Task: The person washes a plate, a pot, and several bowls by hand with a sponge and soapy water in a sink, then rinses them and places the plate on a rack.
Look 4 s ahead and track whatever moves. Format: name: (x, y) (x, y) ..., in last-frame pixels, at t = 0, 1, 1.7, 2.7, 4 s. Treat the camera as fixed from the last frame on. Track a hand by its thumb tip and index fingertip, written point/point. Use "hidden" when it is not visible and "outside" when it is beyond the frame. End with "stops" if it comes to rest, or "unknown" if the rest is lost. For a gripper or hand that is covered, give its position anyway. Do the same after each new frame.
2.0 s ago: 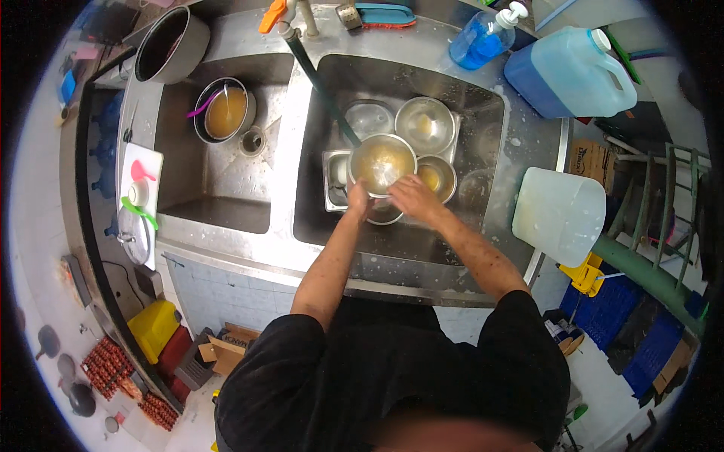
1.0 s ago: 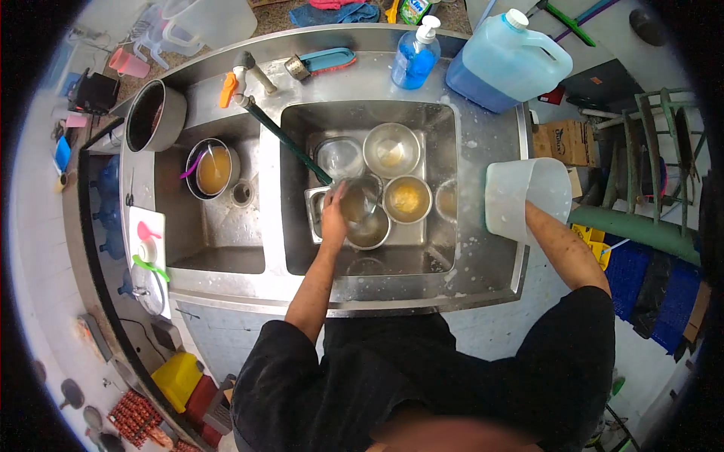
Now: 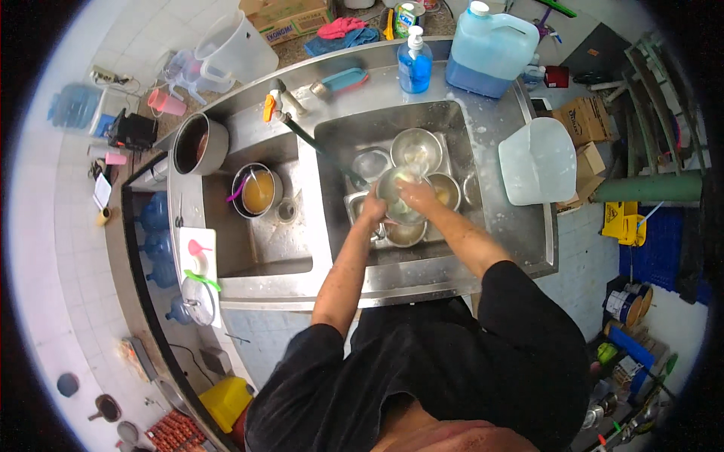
stainless steel bowl: (402, 193) (394, 175) (382, 166) (395, 185) (398, 174)
yellow sponge: (407, 180) (419, 155) (371, 163) (426, 172) (416, 199)
left hand: (386, 200)/(379, 177) (363, 168)/(375, 172) (373, 155)/(376, 161) (358, 170)/(374, 172) (364, 169)/(380, 168)
right hand: (402, 199)/(395, 191) (416, 163)/(421, 160) (382, 164)/(386, 161) (418, 147)/(413, 150) (432, 180)/(429, 178)

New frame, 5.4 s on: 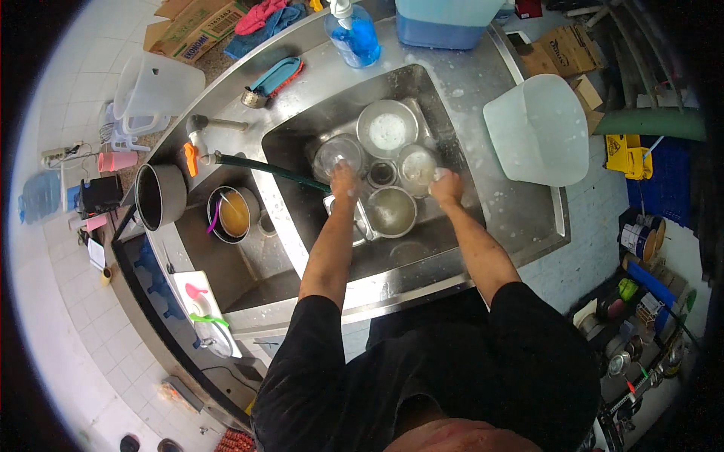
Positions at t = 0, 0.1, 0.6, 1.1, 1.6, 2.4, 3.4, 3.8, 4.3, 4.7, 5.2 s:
stainless steel bowl: (417, 169) (426, 158) (405, 168) (383, 183) (387, 182) (388, 195) (378, 193) (371, 156) (374, 169) (378, 189) (386, 190)
yellow sponge: (437, 175) (444, 171) (454, 168) (387, 167) (364, 156) hidden (357, 154) (423, 129) (424, 125) (399, 130) (406, 193)
left hand: (360, 171)/(348, 162) (374, 169)/(358, 157) (379, 160)/(375, 152) (357, 180)/(352, 172) (362, 190)/(355, 167) (361, 170)/(365, 159) (358, 168)/(356, 174) (307, 168)/(333, 158) (321, 160)/(345, 150) (334, 173)/(347, 173) (337, 185)/(352, 185)
right hand: (436, 180)/(442, 177) (439, 181)/(442, 173) (445, 163)/(452, 159) (390, 191)/(391, 179) (367, 169)/(359, 153) (377, 228)/(375, 206) (381, 153)/(388, 146) (410, 127)/(397, 131) (433, 127)/(417, 127) (397, 142)/(400, 143) (399, 159)/(385, 161)

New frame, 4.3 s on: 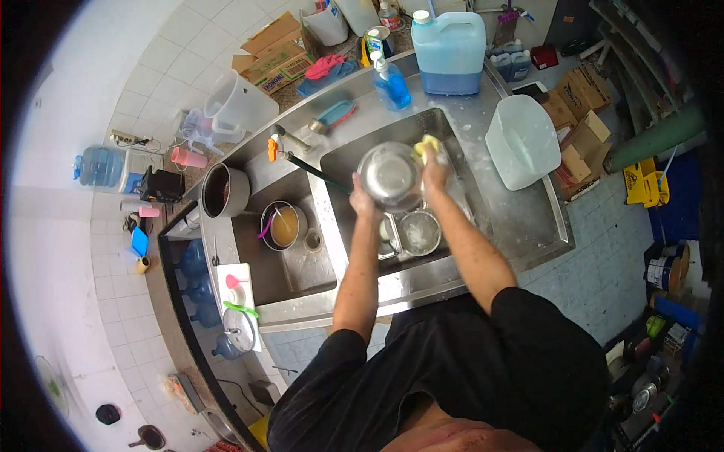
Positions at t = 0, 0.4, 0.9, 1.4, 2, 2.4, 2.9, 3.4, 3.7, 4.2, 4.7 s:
stainless steel bowl: (391, 176) (395, 191) (395, 175) (376, 177) (369, 181) stops
stainless steel bowl: (419, 233) (419, 233) (419, 233) (419, 233) (416, 221) (417, 192) (405, 205) (425, 192) (421, 216) (404, 214) (404, 207)
yellow sponge: (428, 148) (411, 154) (421, 207) (459, 227) (431, 202) (452, 180) (409, 222) (403, 209) (399, 201) (403, 211) (405, 180)
left hand: (355, 176)/(373, 172) (365, 187)/(375, 191) (365, 186)/(377, 191) (394, 184)/(391, 185) (412, 231)/(400, 220) (405, 199)/(410, 197) (384, 211)/(379, 202) (401, 193)/(397, 181) (401, 210)/(403, 202) (389, 191)/(395, 199) (391, 189)/(395, 195)
right hand: (432, 148)/(423, 151) (408, 161)/(413, 165) (414, 179)/(404, 183) (449, 235)/(465, 227) (439, 210)/(441, 209) (442, 181)/(449, 170) (407, 216)/(405, 212) (410, 210)/(408, 209) (414, 206)/(411, 203) (413, 226)/(411, 215) (404, 188)/(412, 179)

